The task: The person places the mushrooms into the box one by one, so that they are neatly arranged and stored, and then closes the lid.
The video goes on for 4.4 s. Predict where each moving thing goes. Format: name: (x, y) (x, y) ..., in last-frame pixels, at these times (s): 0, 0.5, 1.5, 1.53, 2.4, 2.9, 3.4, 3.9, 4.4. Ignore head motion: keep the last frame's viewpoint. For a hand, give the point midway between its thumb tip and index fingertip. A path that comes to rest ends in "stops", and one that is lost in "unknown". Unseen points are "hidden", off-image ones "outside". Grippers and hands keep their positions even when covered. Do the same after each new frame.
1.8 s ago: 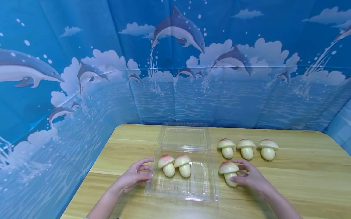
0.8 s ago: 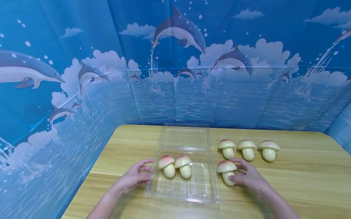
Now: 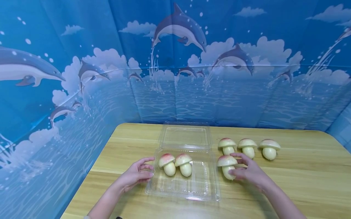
cream mushroom with pink-tipped cap: (228, 166) (226, 160) (216, 158) (215, 158) (203, 163) (198, 167) (200, 171) (198, 171) (200, 167)
right hand: (235, 163) (234, 155) (223, 154) (223, 154) (209, 159) (202, 165) (205, 166) (202, 169) (203, 163)

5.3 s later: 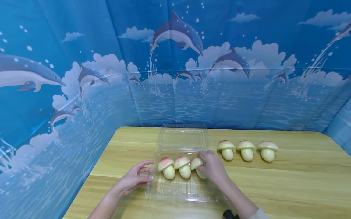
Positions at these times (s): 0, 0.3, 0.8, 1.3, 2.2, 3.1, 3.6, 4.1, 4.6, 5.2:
cream mushroom with pink-tipped cap: (268, 150) (268, 150) (268, 150) (268, 150) (268, 150) (267, 150) (267, 150) (267, 150) (268, 150) (261, 149)
right hand: (203, 162) (211, 158) (239, 154) (264, 157) (281, 155) (279, 150) (277, 148) (277, 149) (278, 149) (271, 147)

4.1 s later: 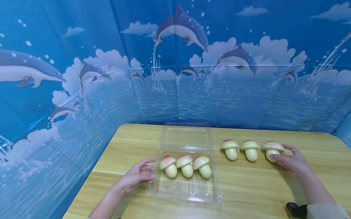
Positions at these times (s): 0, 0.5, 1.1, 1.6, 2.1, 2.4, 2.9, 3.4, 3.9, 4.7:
cream mushroom with pink-tipped cap: (273, 151) (274, 151) (267, 150) (245, 154) (208, 167) (189, 175) (175, 180) (170, 181) (167, 182) (166, 181)
right hand: (283, 150) (284, 150) (277, 148) (255, 152) (218, 164) (197, 172) (182, 177) (177, 178) (174, 179) (173, 180)

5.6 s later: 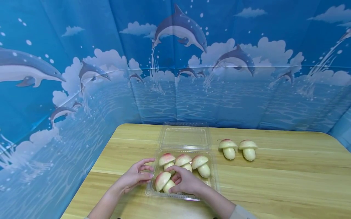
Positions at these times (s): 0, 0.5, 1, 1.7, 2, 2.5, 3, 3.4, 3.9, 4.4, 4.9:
right hand: (172, 181) (172, 181) (174, 180) (181, 177) (187, 175) (199, 171) (216, 167) (229, 166) (245, 165) (258, 163) (262, 161)

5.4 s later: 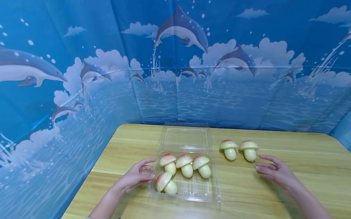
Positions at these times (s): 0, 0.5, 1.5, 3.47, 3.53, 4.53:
right hand: (263, 161) (263, 158) (261, 152) (256, 148) stops

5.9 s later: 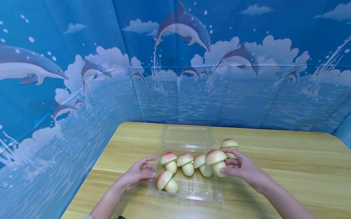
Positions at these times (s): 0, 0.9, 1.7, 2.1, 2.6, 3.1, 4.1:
cream mushroom with pink-tipped cap: (217, 162) (192, 176) (187, 180) (187, 181) (186, 181) (187, 182) (188, 183)
right hand: (227, 160) (200, 172) (194, 177) (193, 178) (193, 178) (194, 180) (193, 182)

